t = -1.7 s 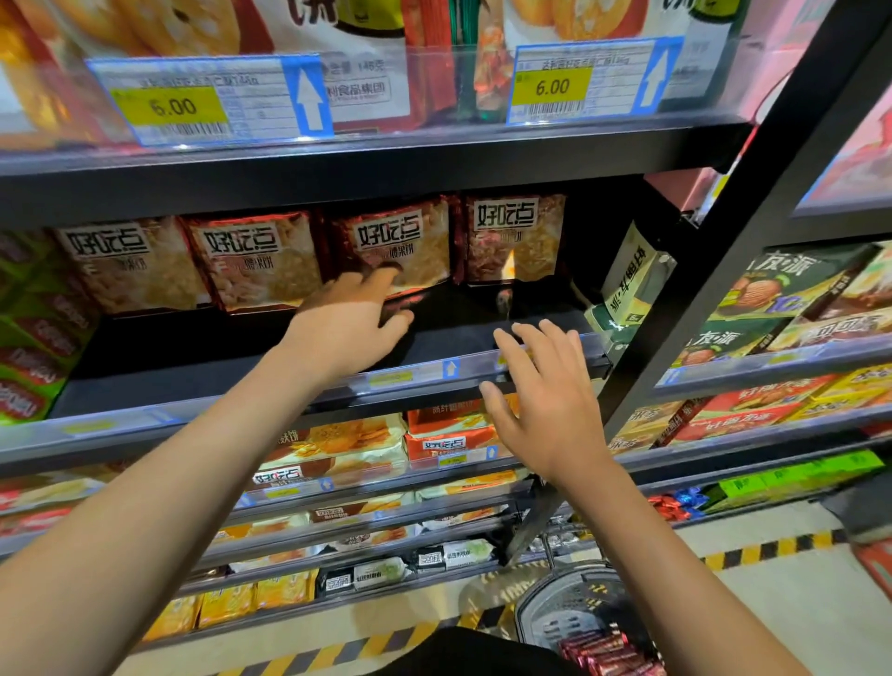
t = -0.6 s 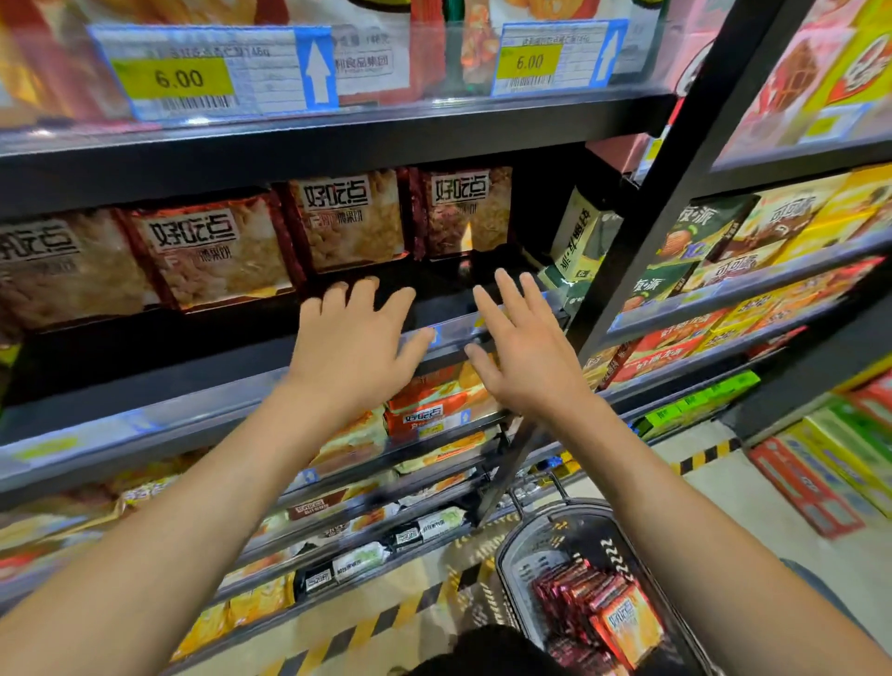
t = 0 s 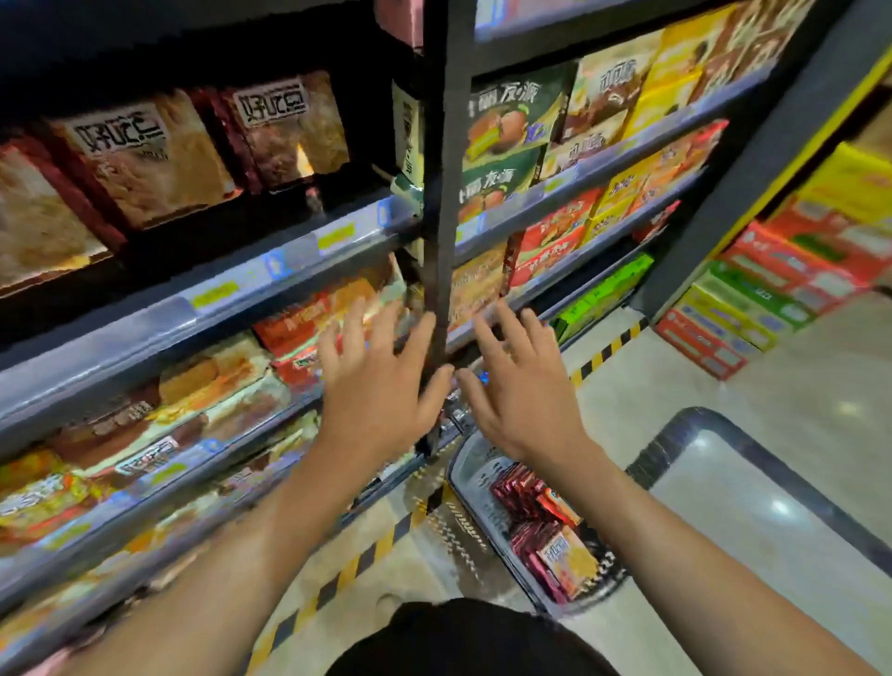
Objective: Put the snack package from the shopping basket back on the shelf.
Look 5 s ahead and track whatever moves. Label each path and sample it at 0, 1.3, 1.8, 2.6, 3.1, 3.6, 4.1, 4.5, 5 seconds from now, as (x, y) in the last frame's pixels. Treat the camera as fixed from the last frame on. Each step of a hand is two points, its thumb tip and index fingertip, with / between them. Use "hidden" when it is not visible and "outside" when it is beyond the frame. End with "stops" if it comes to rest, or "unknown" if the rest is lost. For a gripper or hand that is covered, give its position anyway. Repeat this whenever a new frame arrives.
orange-red cracker packet: (557, 506) (557, 506) (571, 491) (577, 453) (586, 408) (318, 397) outside outside outside
dark red cracker packet: (567, 560) (567, 560) (560, 553) (635, 544) (706, 430) (521, 340) (295, 307) (181, 308) (132, 299)
left hand: (440, 366)/(418, 327) (554, 524)/(541, 499) (567, 499)/(545, 495) (561, 447)/(578, 456) (557, 393)/(566, 399) (292, 398)/(269, 386) outside outside outside
right hand: (461, 368)/(480, 325) (575, 557)/(593, 538) (558, 564)/(582, 553) (644, 549)/(652, 555) (714, 451)/(710, 450) (536, 354)/(537, 336) (326, 321)/(345, 299) (232, 325)/(259, 297) (192, 310)/(225, 283)

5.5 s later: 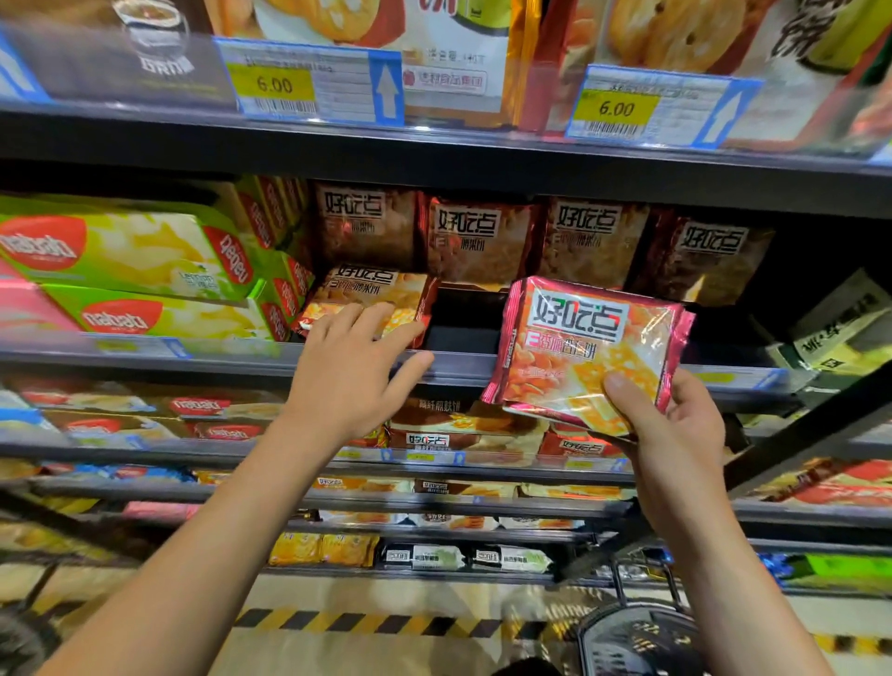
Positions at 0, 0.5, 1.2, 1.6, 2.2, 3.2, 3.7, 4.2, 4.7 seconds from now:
dark red cracker packet: (590, 355) (536, 300) (467, 309) (475, 308) stops
left hand: (421, 352)/(411, 331) (407, 360)/(399, 332) (400, 357)/(386, 330) (405, 357)/(387, 330) (415, 367)/(396, 326) outside outside outside outside
right hand: (608, 379)/(624, 363) (547, 313)/(575, 303) (495, 301)/(524, 297) (462, 372)/(483, 343) (451, 397)/(467, 348) outside outside outside outside

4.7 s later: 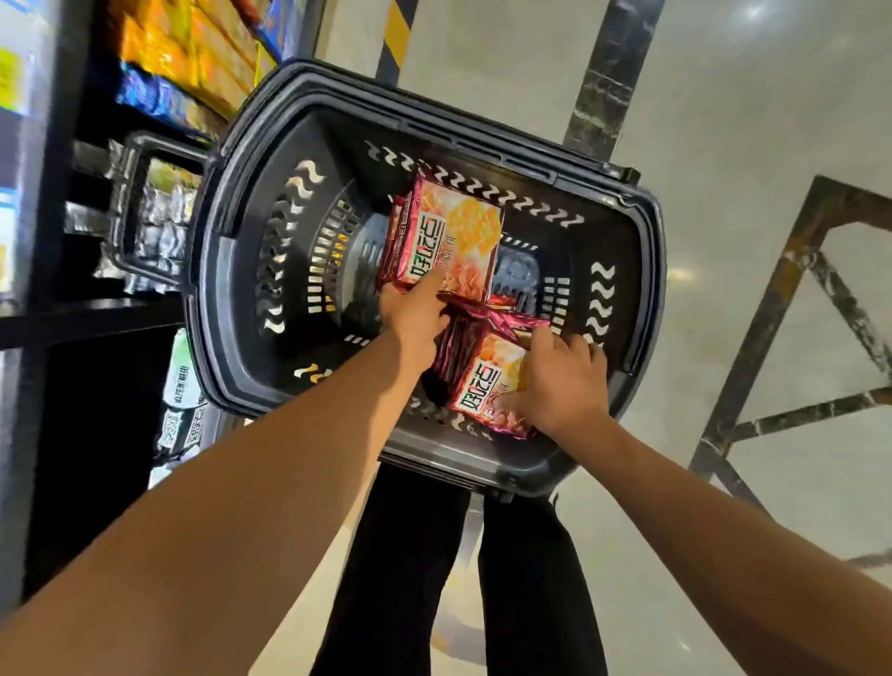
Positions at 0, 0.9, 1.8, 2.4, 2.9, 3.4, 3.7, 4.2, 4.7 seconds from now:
dark red cracker packet: (498, 379) (780, 655) hidden hidden hidden hidden hidden hidden hidden
left hand: (446, 274)/(417, 280) outside unknown
right hand: (491, 401)/(535, 355) outside/(851, 633) unknown

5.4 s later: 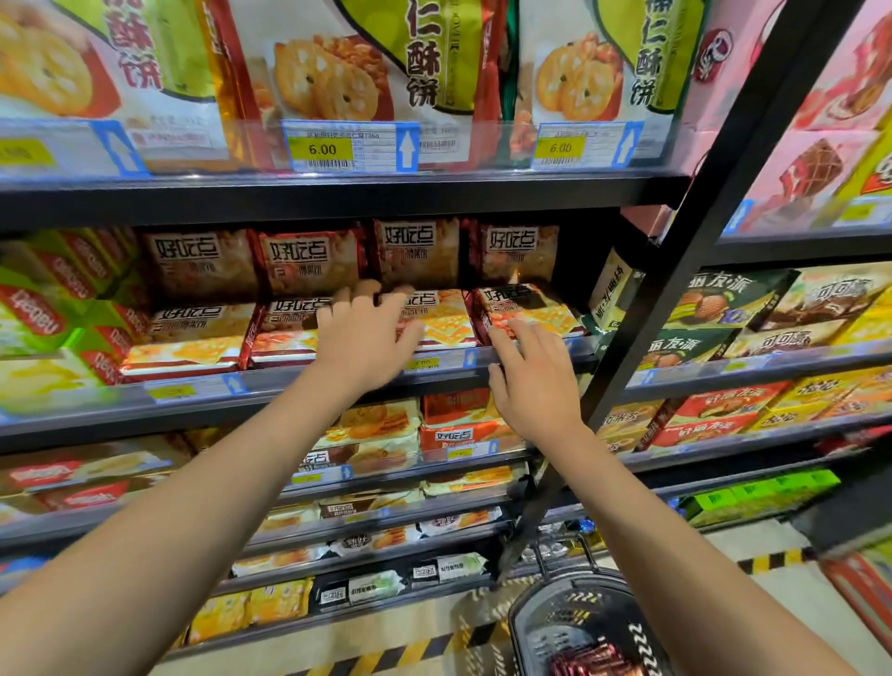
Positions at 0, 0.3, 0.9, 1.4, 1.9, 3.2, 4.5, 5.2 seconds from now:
orange-red cracker packet: outside outside outside outside outside outside (657, 641) (559, 602)
dark red cracker packet: outside outside outside outside outside outside outside (726, 640)
left hand: (418, 320)/(402, 296) (431, 358)/(421, 324) (493, 400)/(480, 360) (634, 580)/(614, 532) outside outside (641, 629)/(622, 612) (518, 578)/(542, 577)
right hand: (496, 363)/(499, 331) (485, 368)/(493, 333) (518, 408)/(531, 377) (691, 616)/(713, 588) outside outside outside (763, 670)/(757, 652)

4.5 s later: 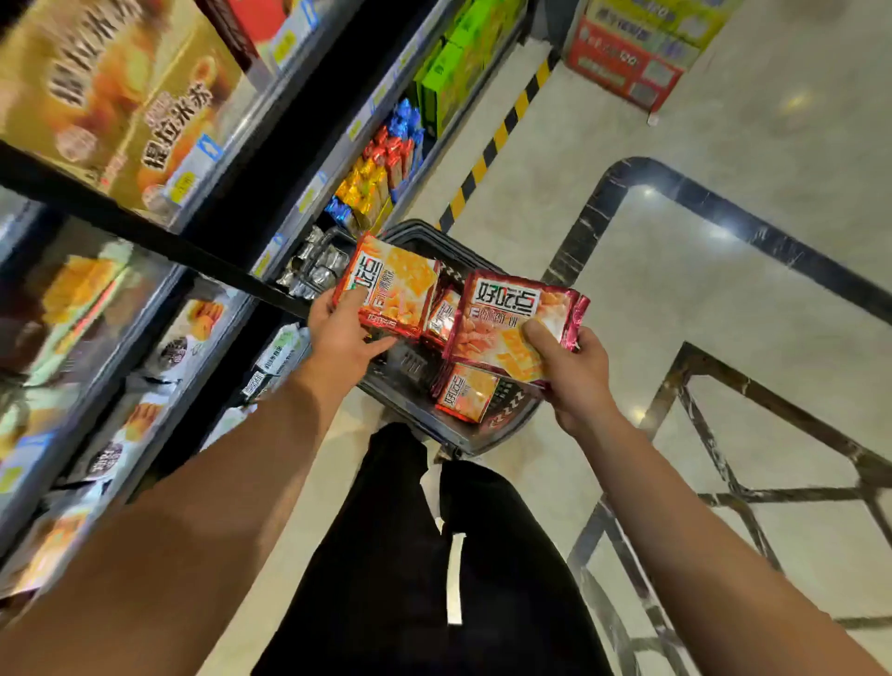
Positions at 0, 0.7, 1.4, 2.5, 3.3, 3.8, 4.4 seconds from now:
orange-red cracker packet: (390, 286) outside outside hidden hidden hidden hidden
dark red cracker packet: (514, 326) (276, 294) outside hidden hidden hidden hidden
left hand: (368, 291)/(353, 288) outside unknown
right hand: (524, 327)/(538, 325) (297, 304)/(333, 263) unknown

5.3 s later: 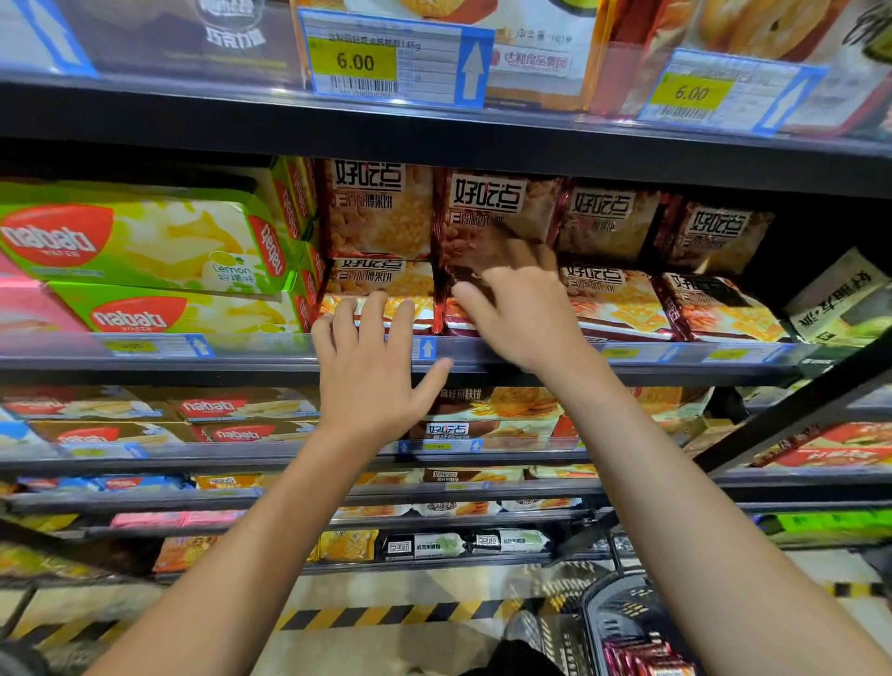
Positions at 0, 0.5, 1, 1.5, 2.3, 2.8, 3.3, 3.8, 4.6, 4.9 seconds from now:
orange-red cracker packet: outside outside outside outside outside outside outside outside outside (759, 670)
left hand: (437, 355)/(395, 311) (434, 359)/(395, 312) (451, 369)/(423, 322) (706, 554)/(674, 493) outside outside outside/(643, 662) outside outside/(703, 652) (753, 669)/(734, 656)
right hand: (461, 282)/(485, 305) (440, 283)/(461, 286) (486, 324)/(505, 288) (729, 574)/(739, 530) outside outside outside outside outside outside

